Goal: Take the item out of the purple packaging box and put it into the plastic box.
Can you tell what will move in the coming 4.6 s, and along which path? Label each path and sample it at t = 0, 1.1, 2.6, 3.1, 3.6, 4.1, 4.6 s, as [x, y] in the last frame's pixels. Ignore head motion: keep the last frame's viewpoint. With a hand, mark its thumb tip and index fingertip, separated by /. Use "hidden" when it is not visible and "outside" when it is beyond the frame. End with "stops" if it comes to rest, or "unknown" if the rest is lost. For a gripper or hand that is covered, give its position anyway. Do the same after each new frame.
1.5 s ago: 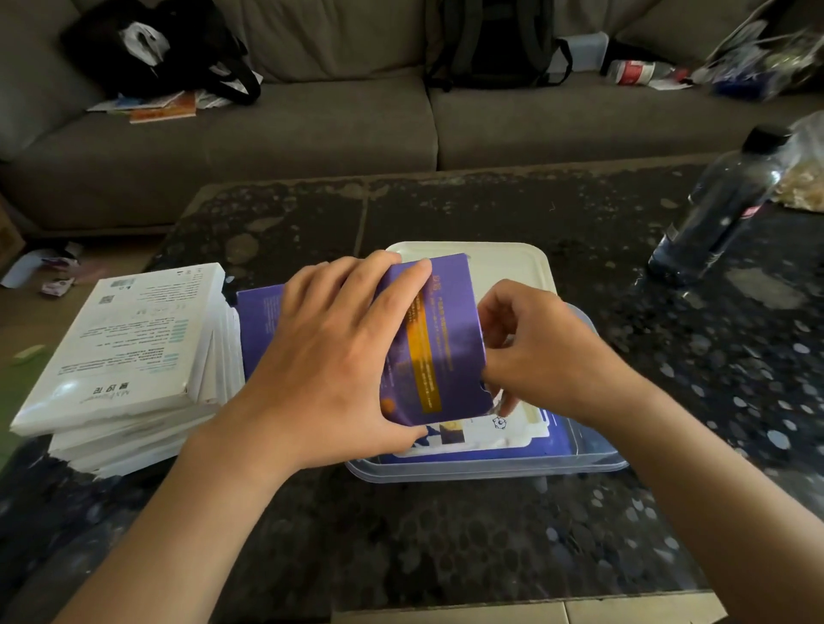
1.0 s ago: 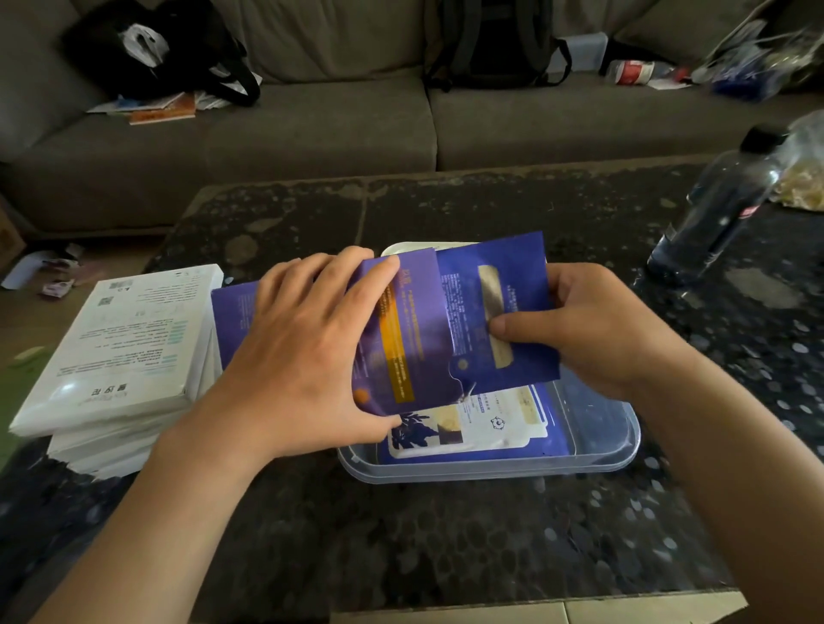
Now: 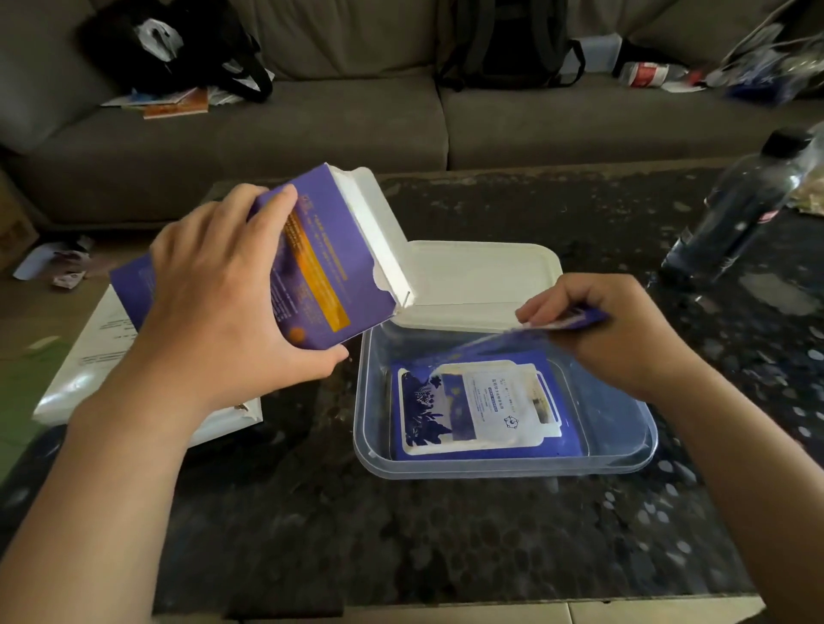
purple packaging box: [268, 273] [356, 311] [677, 279] [702, 358] [698, 370] stops
blue mask sachet: [509, 337] [477, 417] [483, 408] stops
left hand: [343, 359]/[288, 202] [412, 400]/[381, 243] [530, 365]/[524, 274] [553, 445]/[520, 406] [493, 402]/[475, 400] [468, 426]/[445, 383] [457, 432]/[437, 374]
right hand: [538, 333]/[532, 329] [474, 458]/[456, 380] [763, 353]/[770, 310] [761, 424]/[762, 418] [661, 363]/[650, 386] [507, 419]/[525, 382] [486, 424]/[513, 354]

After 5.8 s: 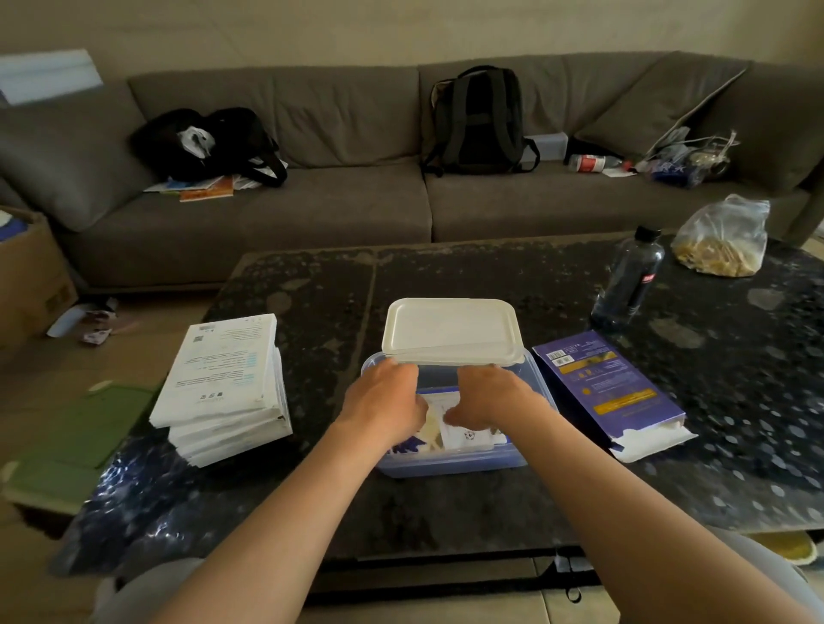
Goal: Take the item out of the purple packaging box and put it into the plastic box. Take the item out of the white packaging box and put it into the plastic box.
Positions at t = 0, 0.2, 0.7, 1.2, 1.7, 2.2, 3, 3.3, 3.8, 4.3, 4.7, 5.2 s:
white packaging box: [219, 367] [219, 367] [224, 368] [224, 364] [267, 324] [417, 324] [419, 316] [419, 319] [413, 357] [404, 367] [405, 368] [398, 365]
left hand: [418, 391]/[416, 375] [380, 364]/[377, 356] [265, 392]/[203, 354] [275, 401]/[235, 359] [285, 339]/[269, 309] [410, 336]/[392, 315] [402, 312]/[376, 258] [412, 342]/[390, 314] [435, 415]/[416, 346] [433, 420]/[413, 324] [430, 419]/[411, 328] [429, 416]/[405, 327]
right hand: [442, 414]/[457, 392] [414, 388]/[420, 365] [293, 368]/[295, 370] [291, 385]/[288, 381] [292, 366]/[297, 283] [439, 329]/[445, 309] [431, 329]/[429, 308] [437, 316]/[441, 298] [449, 350]/[444, 313] [443, 360]/[454, 321] [441, 363]/[456, 318] [434, 357]/[460, 317]

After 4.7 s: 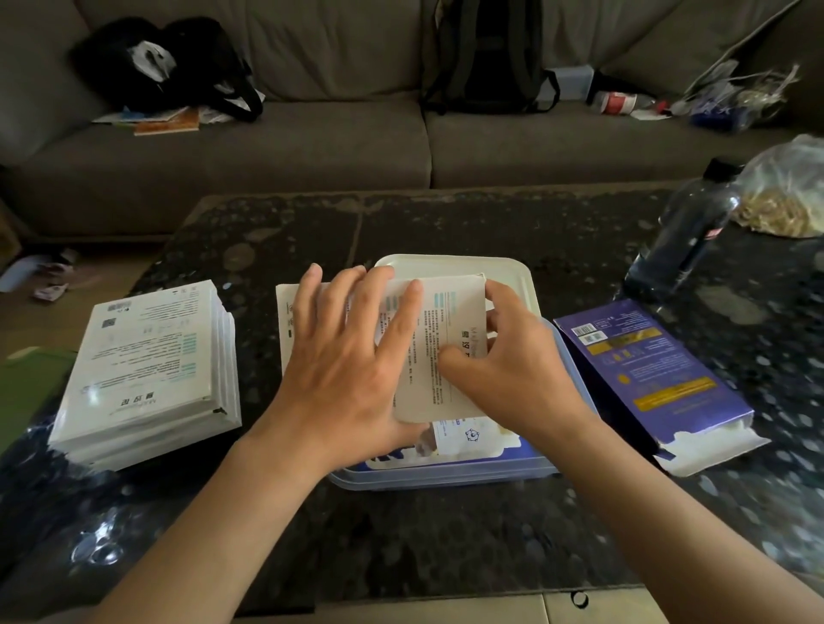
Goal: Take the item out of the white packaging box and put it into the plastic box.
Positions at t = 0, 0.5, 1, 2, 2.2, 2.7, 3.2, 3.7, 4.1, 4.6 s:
white packaging box: [389, 347] [379, 342] [374, 344] [375, 346] [374, 345] [374, 346] [372, 343] [370, 341] [372, 333] [376, 332]
left hand: [421, 418]/[397, 292] [420, 414]/[390, 291] [415, 412]/[390, 297] [412, 413]/[389, 298] [412, 413]/[389, 299] [412, 415]/[389, 301] [421, 417]/[387, 298] [419, 409]/[381, 293] [429, 404]/[381, 282] [428, 408]/[387, 281]
right hand: [438, 344]/[461, 280] [429, 335]/[467, 279] [440, 337]/[448, 345] [430, 338]/[452, 341] [433, 335]/[447, 340] [437, 333]/[448, 344] [427, 341]/[451, 332] [465, 316]/[472, 329] [490, 302]/[490, 308] [500, 306]/[493, 294]

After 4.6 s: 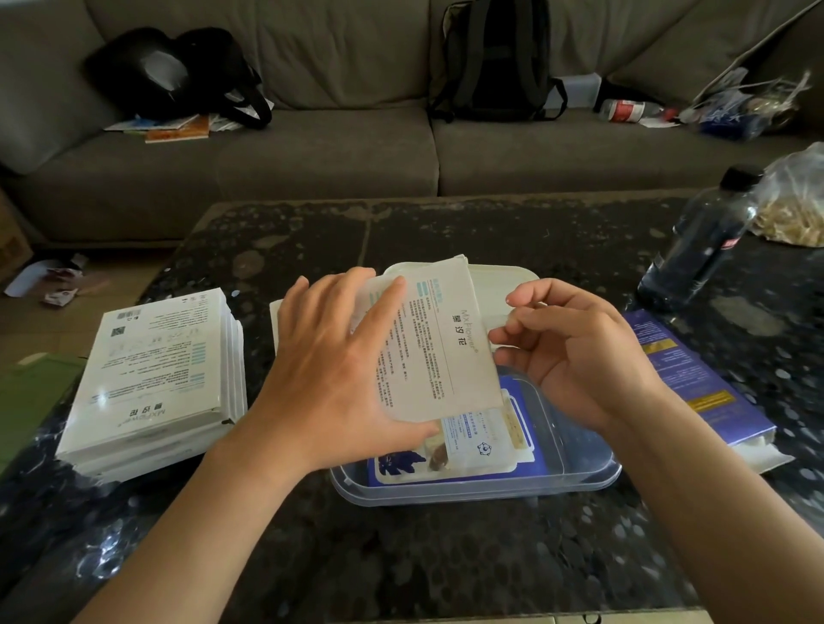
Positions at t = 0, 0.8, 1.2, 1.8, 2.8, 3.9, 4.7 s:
white packaging box: [389, 344] [397, 352] [398, 354] [398, 352] [385, 346] [374, 347] [381, 364]
left hand: [442, 422]/[399, 292] [441, 438]/[409, 295] [437, 443]/[410, 295] [437, 441]/[409, 290] [424, 433]/[393, 282] [415, 427]/[389, 288] [424, 454]/[410, 307]
right hand: [515, 318]/[508, 305] [485, 342]/[467, 331] [490, 351]/[465, 336] [505, 340]/[470, 319] [477, 326]/[475, 325] [467, 335]/[471, 339] [445, 386]/[434, 351]

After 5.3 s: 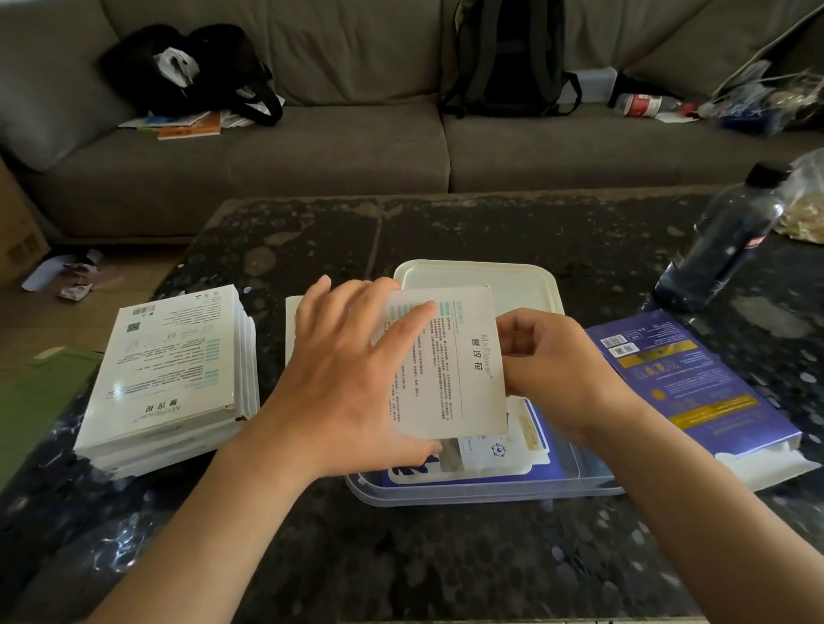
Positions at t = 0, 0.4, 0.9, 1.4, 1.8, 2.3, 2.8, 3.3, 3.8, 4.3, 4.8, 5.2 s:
white packaging box: [399, 363] [391, 356] [370, 343] [338, 328] [331, 321] [332, 313] [321, 306] [326, 310] [349, 327] [399, 347] [380, 341] [356, 331]
white mask sachet: hidden [501, 359] [509, 333] [537, 332] [535, 334] [464, 404] [424, 424] [421, 433] [423, 441] stops
white mask sachet: hidden hidden hidden hidden hidden hidden hidden hidden hidden hidden [499, 340] [502, 314]
left hand: [441, 443]/[425, 312] [434, 436]/[415, 305] [415, 421]/[390, 291] [383, 402]/[345, 279] [377, 395]/[333, 276] [376, 386]/[326, 269] [371, 377]/[316, 259] [377, 380]/[326, 264] [398, 401]/[359, 276] [441, 427]/[422, 295] [420, 420]/[399, 292] [397, 411]/[371, 286]
right hand: [474, 357]/[472, 341] [478, 348]/[484, 348] [518, 321]/[517, 304] [548, 329]/[588, 315] [592, 323]/[594, 325] [491, 382]/[464, 350] [428, 411]/[425, 354] [416, 481]/[395, 403] [495, 357]/[485, 360] [460, 349]/[482, 323] [491, 322]/[506, 322] [537, 295]/[536, 237]

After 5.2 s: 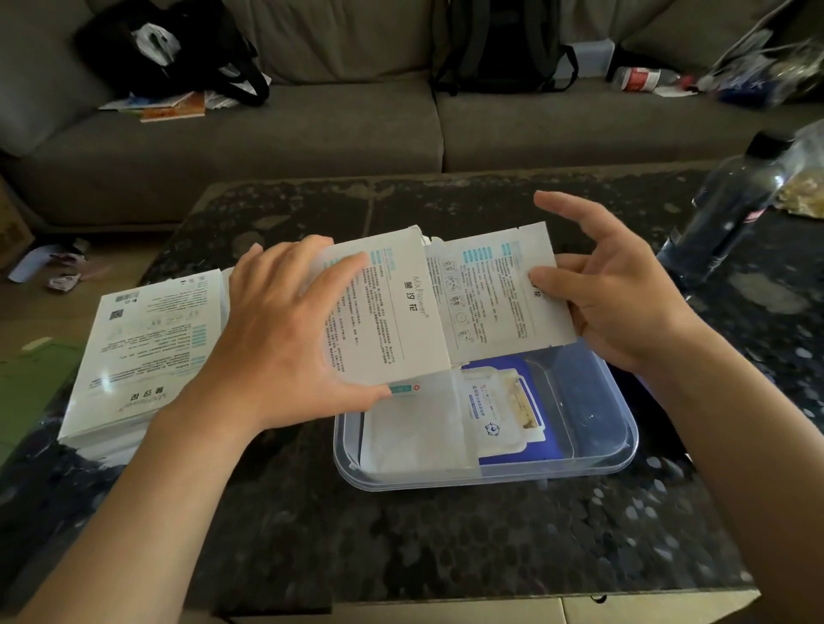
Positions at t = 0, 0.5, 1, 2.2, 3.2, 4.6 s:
white packaging box: [345, 313] [331, 305] [336, 302] [358, 312] [358, 306] [394, 332]
white mask sachet: [496, 293] [520, 286] [532, 382] [512, 407] [513, 407] [530, 421]
left hand: [389, 393]/[359, 266] [377, 385]/[338, 259] [380, 382]/[338, 257] [398, 391]/[366, 268] [394, 385]/[360, 262] [438, 416]/[414, 282]
right hand: [531, 272]/[529, 212] [575, 229]/[569, 229] [524, 304]/[521, 307] [460, 458]/[469, 362] [444, 457]/[438, 354] [469, 326]/[488, 309]

